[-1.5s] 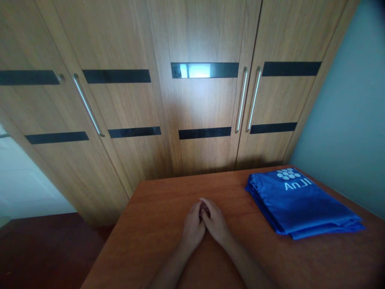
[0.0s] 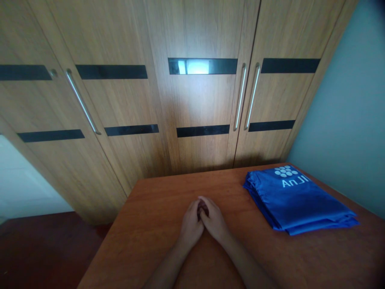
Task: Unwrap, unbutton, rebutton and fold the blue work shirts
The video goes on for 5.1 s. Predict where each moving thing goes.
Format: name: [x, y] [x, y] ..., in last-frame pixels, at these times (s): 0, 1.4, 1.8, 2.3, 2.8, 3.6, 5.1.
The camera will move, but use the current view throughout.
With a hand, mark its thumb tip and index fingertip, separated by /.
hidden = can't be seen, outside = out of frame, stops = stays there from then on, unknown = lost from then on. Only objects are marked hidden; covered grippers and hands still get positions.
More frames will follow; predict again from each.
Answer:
right hand: [204, 211]/[198, 197] [204, 212]/[198, 197] [205, 212]/[198, 197] [205, 211]/[199, 197] [205, 210]/[200, 198] [205, 210]/[200, 198] [203, 208]/[198, 207]

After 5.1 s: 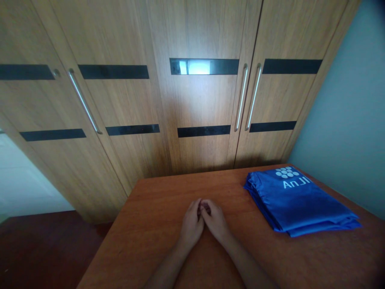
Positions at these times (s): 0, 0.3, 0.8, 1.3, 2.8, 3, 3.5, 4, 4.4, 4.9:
left hand: [200, 213]/[203, 200] [202, 210]/[206, 201] [204, 208]/[207, 201] [201, 203]/[205, 202] stops

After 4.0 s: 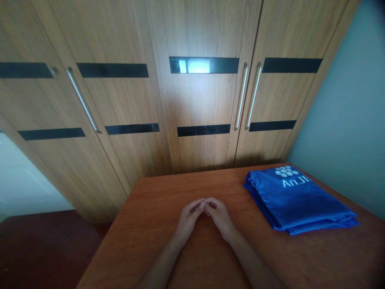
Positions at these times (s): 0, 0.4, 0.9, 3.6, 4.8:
blue work shirt: [298, 201] [298, 201] [298, 201] [279, 200] [200, 225]
left hand: [204, 205]/[208, 201] [202, 204]/[206, 201] [203, 204]/[207, 203] [262, 216]/[254, 196] [170, 218]/[170, 209]
right hand: [203, 202]/[202, 208] [201, 203]/[200, 207] [202, 203]/[202, 209] [288, 185]/[292, 182] [223, 207]/[225, 188]

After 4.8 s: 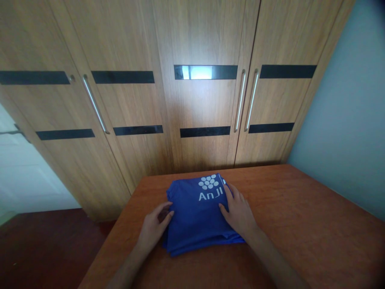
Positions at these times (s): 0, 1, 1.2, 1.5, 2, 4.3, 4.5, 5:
blue work shirt: [200, 215] [203, 219] [204, 217] [216, 217] [235, 218] [240, 212] [227, 225] [225, 224]
left hand: [173, 212]/[173, 204] [182, 196]/[186, 192] [172, 207]/[173, 197] [187, 214]/[188, 199] [195, 218]/[200, 203] [176, 180]/[172, 177] [168, 194]/[162, 186] [183, 225]/[191, 217]
right hand: [223, 203]/[225, 186] [200, 202]/[196, 194] [208, 204]/[201, 197] [219, 208]/[215, 194] [202, 201]/[210, 184] [286, 182]/[281, 184] [276, 194]/[270, 188] [271, 230]/[253, 210]

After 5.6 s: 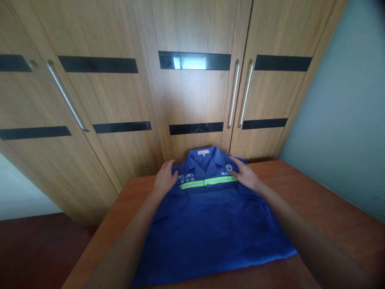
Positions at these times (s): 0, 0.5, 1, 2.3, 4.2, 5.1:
blue work shirt: [212, 217] [214, 223] [213, 222] [210, 216] [211, 232] [211, 232]
left hand: [180, 171]/[178, 165] [180, 202]/[184, 192] unknown
right hand: [232, 171]/[228, 159] [242, 192]/[231, 185] [250, 180]/[244, 172] [231, 247]/[218, 228] [213, 255]/[207, 250] [231, 238]/[225, 240]

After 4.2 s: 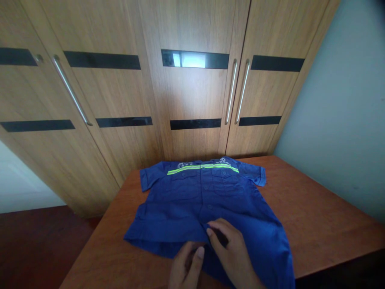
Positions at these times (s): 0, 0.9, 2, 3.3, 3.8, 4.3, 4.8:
left hand: [203, 249]/[206, 255] [189, 242]/[191, 256] [205, 240]/[206, 234] [201, 237]/[212, 239] [168, 223]/[182, 219] [201, 216]/[204, 213] [200, 211]/[206, 214]
right hand: [209, 229]/[204, 227] [225, 218]/[220, 220] [217, 230]/[213, 228] [218, 227]/[212, 226] [243, 216]/[236, 213] [213, 215]/[206, 207] [210, 212]/[207, 208]

